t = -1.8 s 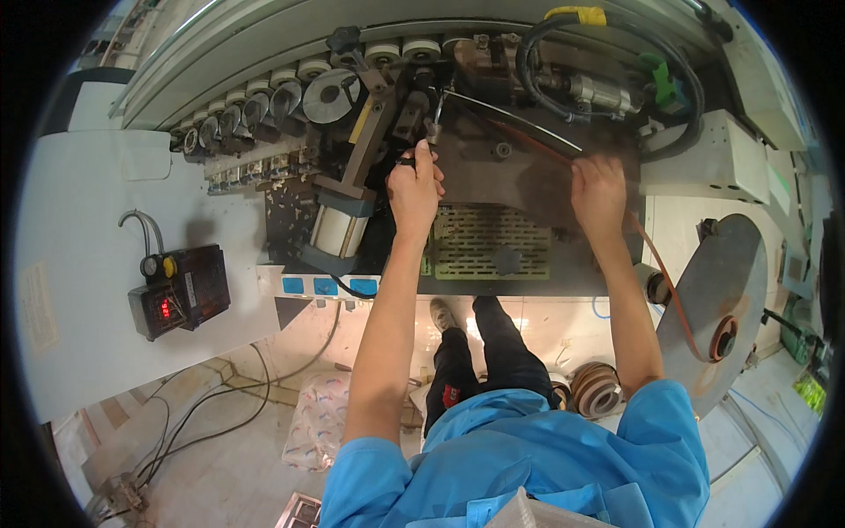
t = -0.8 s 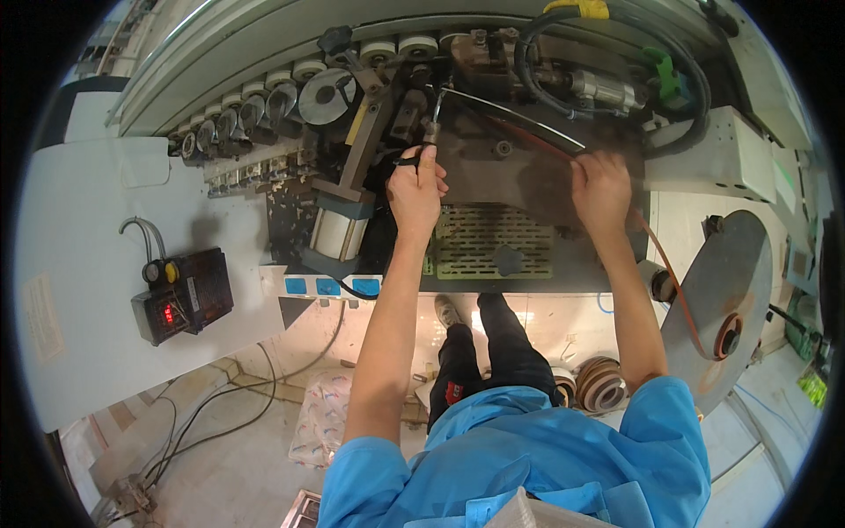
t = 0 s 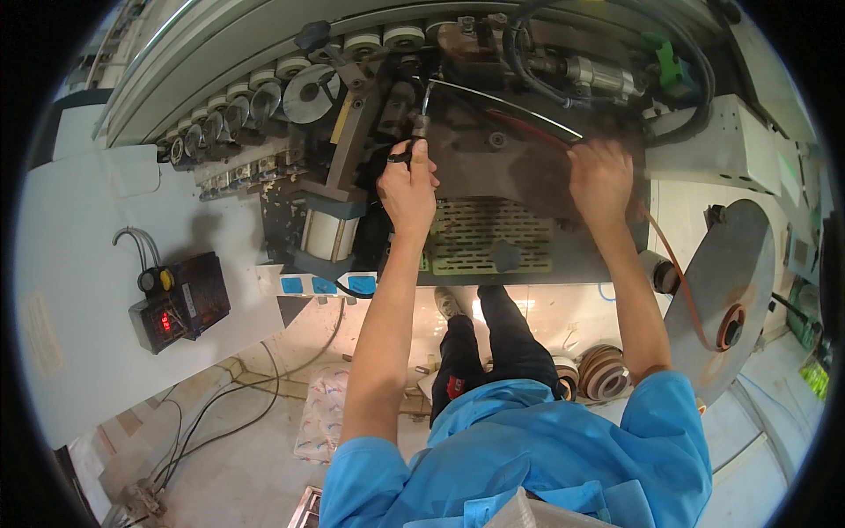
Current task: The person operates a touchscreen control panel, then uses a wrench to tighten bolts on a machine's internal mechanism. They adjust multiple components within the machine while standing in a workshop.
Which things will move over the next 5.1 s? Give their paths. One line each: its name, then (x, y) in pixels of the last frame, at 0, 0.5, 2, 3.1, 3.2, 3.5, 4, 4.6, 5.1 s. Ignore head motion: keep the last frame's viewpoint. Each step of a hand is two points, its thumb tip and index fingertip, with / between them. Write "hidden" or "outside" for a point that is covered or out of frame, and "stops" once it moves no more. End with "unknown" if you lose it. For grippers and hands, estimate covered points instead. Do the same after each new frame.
metal wrench with black handle: (420, 127) (420, 126) (443, 136) (423, 128) (424, 127) (424, 126) (423, 128) (424, 124) (431, 129)
orange edge banding strip: (646, 214) (648, 215) (636, 210) (644, 216) (645, 216) (641, 198) (641, 203) (652, 224) (600, 162)
left hand: (422, 141)/(425, 149) (426, 142)/(429, 149) (465, 150)/(451, 143) (446, 142)/(440, 143) (447, 142)/(441, 143) (447, 141)/(441, 144) (439, 143)/(435, 145) (438, 141)/(431, 145) (453, 141)/(441, 140)
right hand: (574, 154)/(578, 153) (575, 154)/(581, 154) (585, 159)/(593, 165) (586, 157)/(592, 156) (587, 156)/(592, 156) (581, 159)/(586, 158) (569, 159)/(571, 159) (604, 160)/(608, 163) (597, 161)/(602, 159)

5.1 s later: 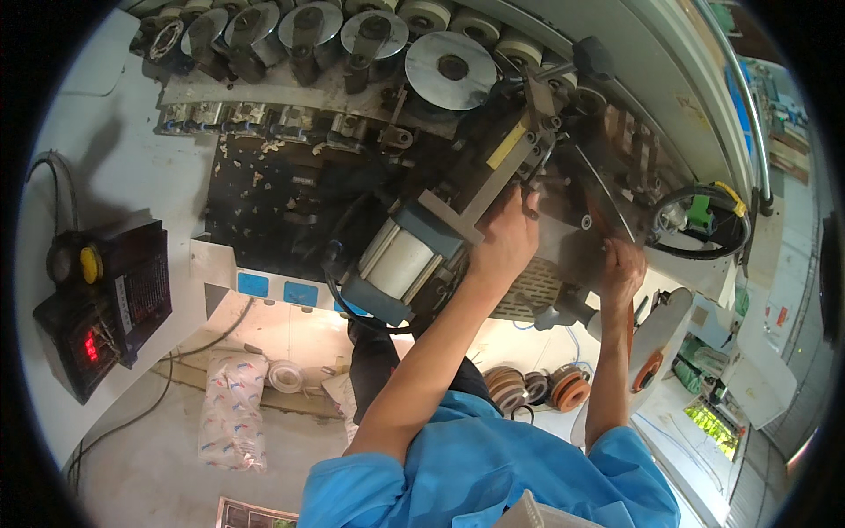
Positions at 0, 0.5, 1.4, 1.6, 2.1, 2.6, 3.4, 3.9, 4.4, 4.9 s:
metal wrench with black handle: (533, 180) (529, 180) (519, 169) (524, 171) (539, 179) (530, 175) (527, 187) stops
orange edge banding strip: (611, 246) (630, 308) (631, 294) (628, 292) (624, 292) (626, 289) (628, 301) (628, 317) (618, 283) (618, 283)
left hand: (536, 196)/(515, 184) (533, 197)/(512, 188) (507, 186)/(481, 170) (503, 185)/(483, 160) (506, 187)/(499, 175) (508, 189)/(488, 170) (534, 242)/(511, 215) (515, 353)/(518, 320) (471, 80)/(455, 78) (508, 56)/(493, 92)
right hand: (609, 244)/(613, 244) (612, 245)/(615, 245) (600, 233)/(602, 235) (598, 231)/(600, 233) (591, 230)/(595, 227) (604, 238)/(604, 235) (615, 242)/(616, 239) (618, 246)/(622, 244) (645, 241)/(644, 247) (622, 60)/(639, 42)

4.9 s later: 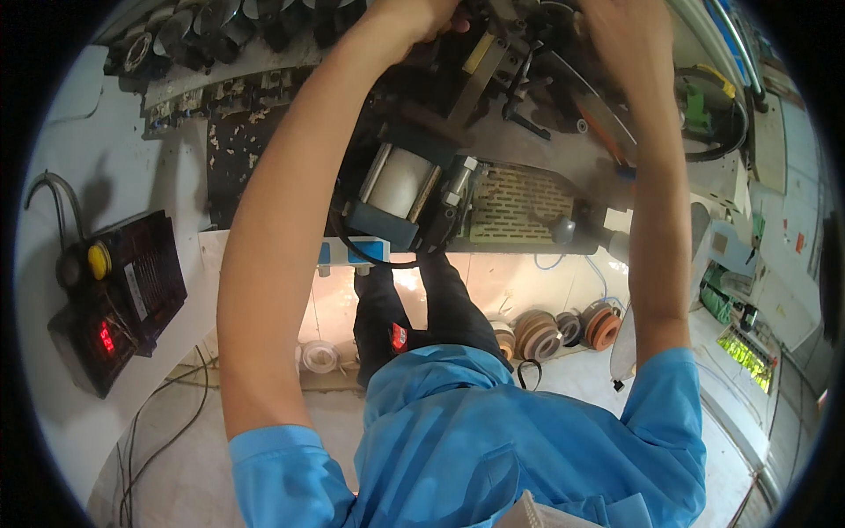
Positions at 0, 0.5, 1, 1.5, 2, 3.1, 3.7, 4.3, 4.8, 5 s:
left hand: outside/(457, 16) outside/(480, 6) outside outside outside outside outside outside (498, 5)/outside (472, 7)/outside

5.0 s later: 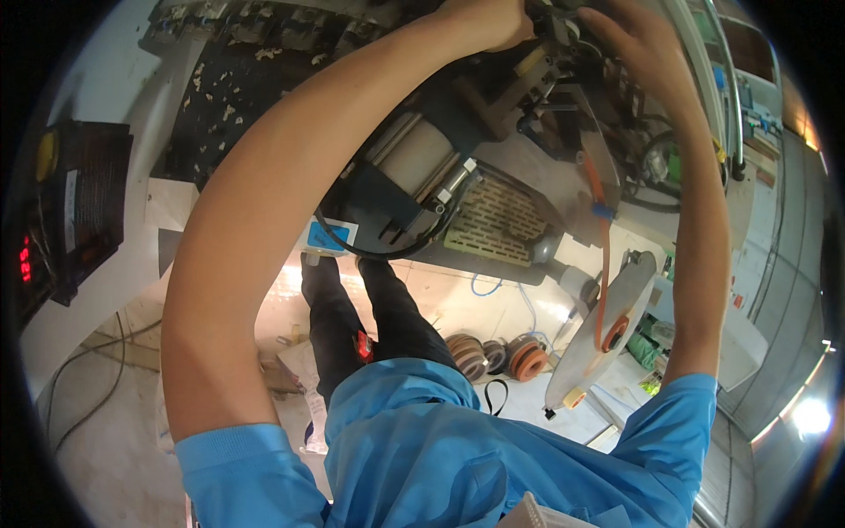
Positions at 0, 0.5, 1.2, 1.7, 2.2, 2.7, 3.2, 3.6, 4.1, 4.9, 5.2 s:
black star knob: hidden hidden hidden hidden (596, 8) (582, 3) (593, 21) (564, 12) (575, 13) stops
left hand: (526, 22)/(517, 12) (522, 26)/(512, 25) (531, 32)/(523, 36) (533, 30)/(526, 34) (517, 28)/(518, 8) (518, 27)/(512, 19) (502, 24)/(495, 10) (495, 15)/(497, 17) (510, 24)/(498, 17) (501, 33)/(502, 12) (497, 39)/(505, 23)
right hand: (589, 12)/outside (586, 11)/outside (595, 15)/(596, 4) (598, 19)/(600, 10) (587, 10)/outside outside (590, 12)/(579, 13) (543, 10)/outside (554, 7)/outside stops

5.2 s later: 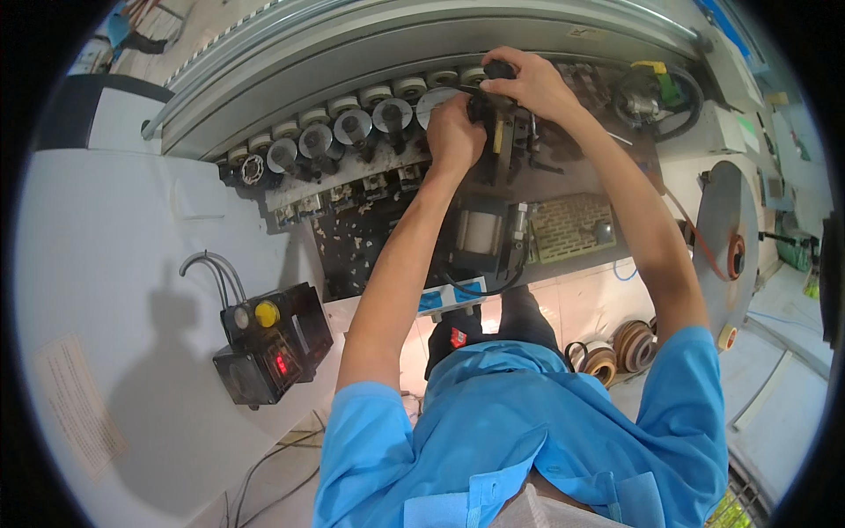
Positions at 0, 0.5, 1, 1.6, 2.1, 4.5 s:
left hand: (478, 119)/(474, 103) (479, 115)/(472, 102) (473, 98)/(468, 101) (470, 98)/(465, 103) (468, 100)/(469, 104) (473, 112)/(462, 96)

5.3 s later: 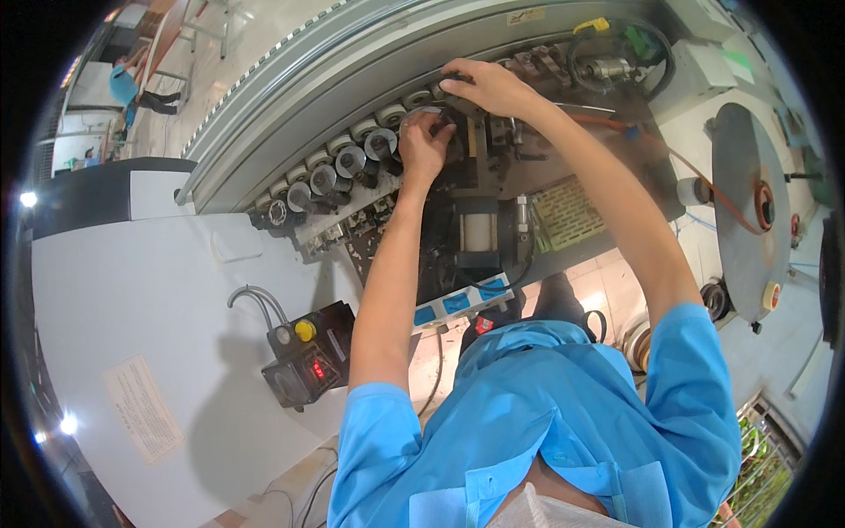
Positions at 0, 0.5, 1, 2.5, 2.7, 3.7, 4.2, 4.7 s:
left hand: (453, 126)/(440, 122) (456, 126)/(442, 120) (457, 124)/(441, 123) (454, 109)/(448, 106) (452, 107)/(454, 108) (455, 106)/(457, 107) (453, 105)/(457, 109) (460, 99)/(450, 88)
right hand: (441, 86)/(445, 70) (468, 84)/(471, 79) (480, 118)/(486, 101) (440, 88)/(450, 68) (440, 81)/(449, 64) (438, 84)/(454, 61) (469, 110)/(493, 108) (471, 110)/(487, 104)

